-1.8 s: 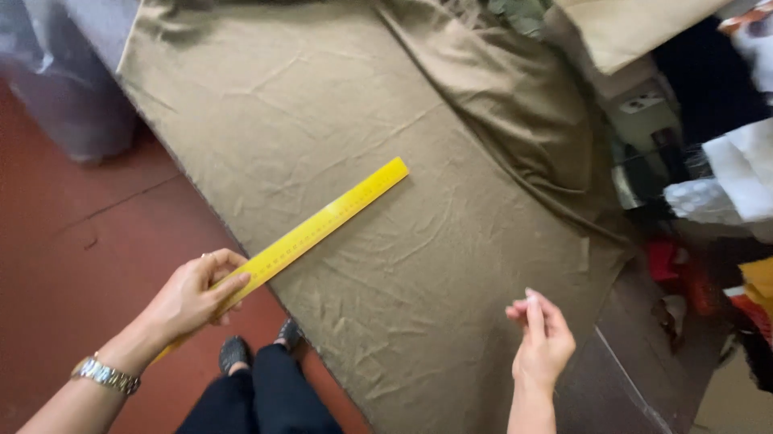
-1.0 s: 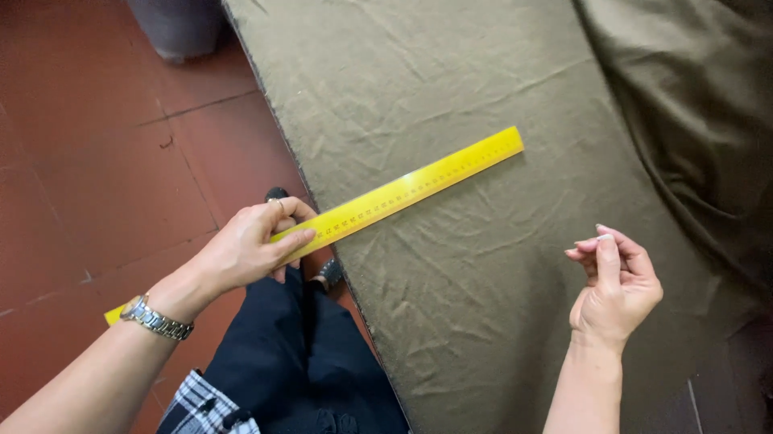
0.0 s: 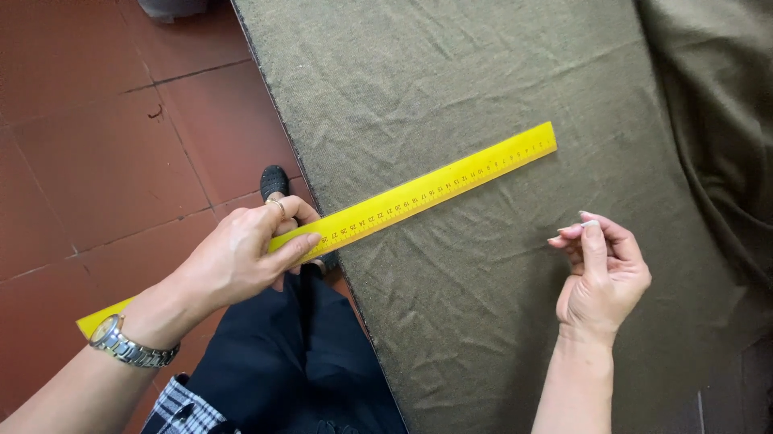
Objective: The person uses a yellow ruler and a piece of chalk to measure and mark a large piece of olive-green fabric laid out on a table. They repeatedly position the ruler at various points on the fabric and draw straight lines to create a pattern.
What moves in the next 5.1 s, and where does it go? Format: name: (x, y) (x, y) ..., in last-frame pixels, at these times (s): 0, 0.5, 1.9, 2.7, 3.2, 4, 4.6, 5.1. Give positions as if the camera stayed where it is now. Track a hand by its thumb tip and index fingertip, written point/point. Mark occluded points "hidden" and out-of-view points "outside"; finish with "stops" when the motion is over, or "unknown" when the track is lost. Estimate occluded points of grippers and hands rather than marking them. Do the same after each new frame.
yellow ruler: (324, 234) (322, 237) (324, 237) (323, 238) (344, 229) (416, 213) (413, 219) (412, 222)
small white chalk piece: (588, 223) (588, 221) (590, 226) (592, 226) (607, 203) (555, 141) (548, 146) (583, 249)
left hand: (316, 236)/(317, 236) (315, 239)/(317, 239) (314, 241)/(315, 237) (314, 240)/(315, 237) (329, 198)/(327, 187) (493, 156)/(525, 155) (492, 159)/(533, 156) (455, 184)/(486, 147)
right hand: (589, 223)/(585, 217) (588, 221)/(584, 215) (590, 226)/(586, 220) (593, 225)/(588, 221) (610, 203)/(612, 206) (560, 147)/(557, 146) (551, 152)/(551, 155) (588, 256)/(590, 260)

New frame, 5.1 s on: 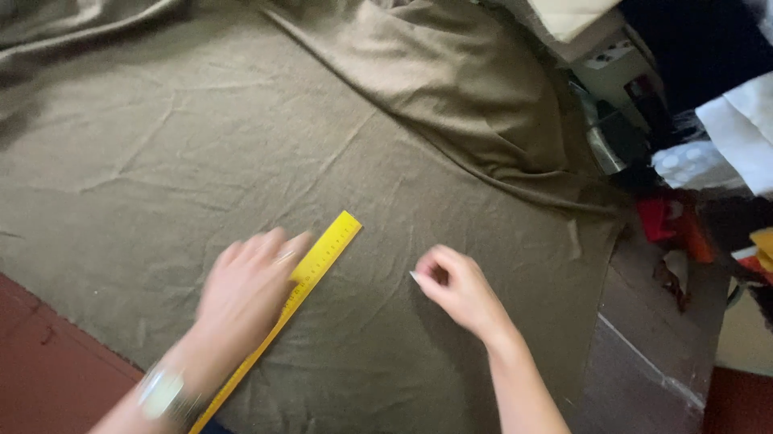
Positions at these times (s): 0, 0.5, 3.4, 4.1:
yellow ruler: (266, 338) (229, 349) (434, 310) (443, 327)
small white chalk piece: (413, 275) (425, 373) outside outside
left hand: (289, 285)/(298, 243) (194, 388)/(190, 385) (320, 215)/(320, 214) (323, 221)/(318, 225)
right hand: (419, 279)/(423, 281) (424, 379)/(423, 361) outside outside

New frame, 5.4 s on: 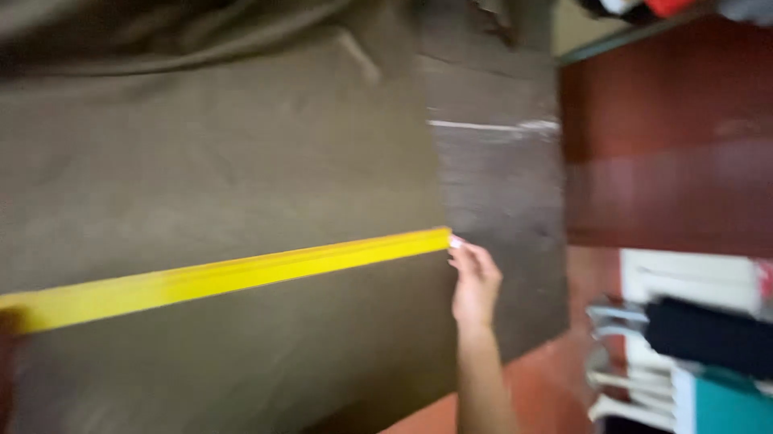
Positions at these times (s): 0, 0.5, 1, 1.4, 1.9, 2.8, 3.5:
yellow ruler: (230, 276) (259, 270) (258, 266) (257, 262) (231, 272) (233, 263) (238, 256)
small white chalk piece: (455, 242) (453, 242) (458, 242) (130, 242) outside (231, 244) (249, 241)
right hand: (455, 247)/(458, 243) (456, 247)/(454, 244) (458, 243)/(457, 240) (142, 241)/(147, 242) outside/(1, 260) (235, 241)/(242, 241) (255, 241)/(257, 237)

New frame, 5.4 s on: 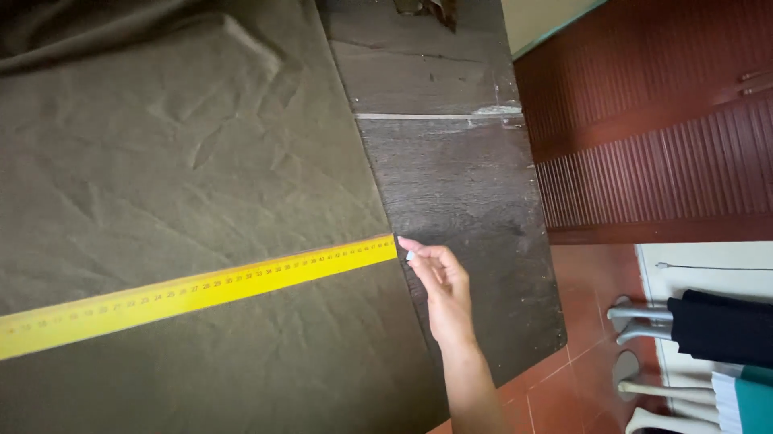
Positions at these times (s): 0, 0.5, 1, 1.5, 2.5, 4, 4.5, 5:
yellow ruler: hidden (181, 296) (177, 297) (166, 297) (165, 302) hidden hidden outside
small white chalk piece: (411, 256) (408, 257) (411, 256) (329, 240) (402, 231) outside hidden outside
right hand: (412, 258)/(412, 256) (408, 261)/(407, 261) (411, 257)/(410, 256) (341, 238)/(339, 241) (406, 226)/(416, 229) outside unknown

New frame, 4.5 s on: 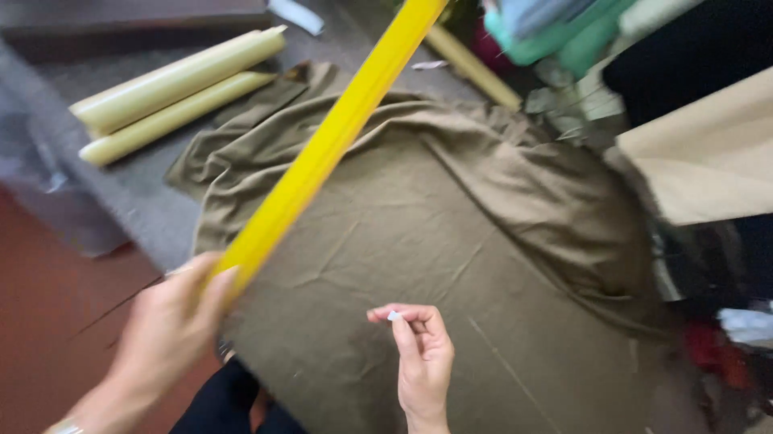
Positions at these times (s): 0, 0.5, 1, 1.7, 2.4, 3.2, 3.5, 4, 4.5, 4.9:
yellow ruler: (316, 157) (247, 265) (214, 307) (200, 311) (200, 313) (202, 317) (202, 317) (200, 318) (194, 315) (226, 290)
small white chalk piece: (394, 316) (452, 284) (414, 268) (400, 268) (396, 267) (397, 268) (396, 267) (395, 249) (355, 201) (353, 205)
left hand: (230, 280)/(229, 265) (177, 324)/(181, 322) (171, 337)/(174, 328) (199, 304)/(198, 307) (197, 309)/(197, 310) (196, 314)/(200, 310) (196, 316)/(200, 312) (196, 315)/(198, 312) (195, 315)/(198, 308) (234, 289)/(233, 276)
right hand: (398, 318)/(395, 320) (454, 289)/(459, 285) (414, 269)/(416, 264) (401, 270)/(402, 264) (396, 269)/(398, 262) (397, 269)/(399, 264) (398, 269)/(399, 264) (394, 252)/(399, 242) (355, 201)/(354, 198) (355, 206)/(355, 208)

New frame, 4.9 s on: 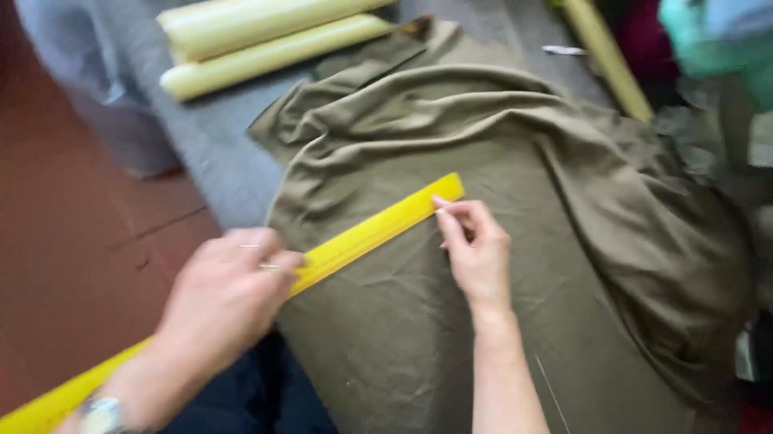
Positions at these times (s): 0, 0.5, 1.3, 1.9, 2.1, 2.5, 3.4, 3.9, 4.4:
yellow ruler: (284, 283) (309, 276) (320, 280) (313, 264) (306, 264) (280, 206) (492, 343) (482, 342) (470, 342)
small white chalk piece: (440, 212) (457, 206) (456, 194) (467, 348) (456, 361) (458, 429) outside outside outside
left hand: (294, 284)/(295, 269) (360, 237)/(410, 205) (382, 221)/(430, 208) (314, 284)/(320, 242) (307, 282)/(307, 241) (280, 66)/(285, 80) (417, 196)/(407, 178) (428, 186)/(423, 186) (426, 185)/(423, 185)
right hand: (442, 215)/(441, 216) (459, 204)/(459, 203) (462, 196)/(460, 199) (467, 352)/(465, 338) (458, 365)/(449, 352) (457, 431)/(460, 431) outside outside outside

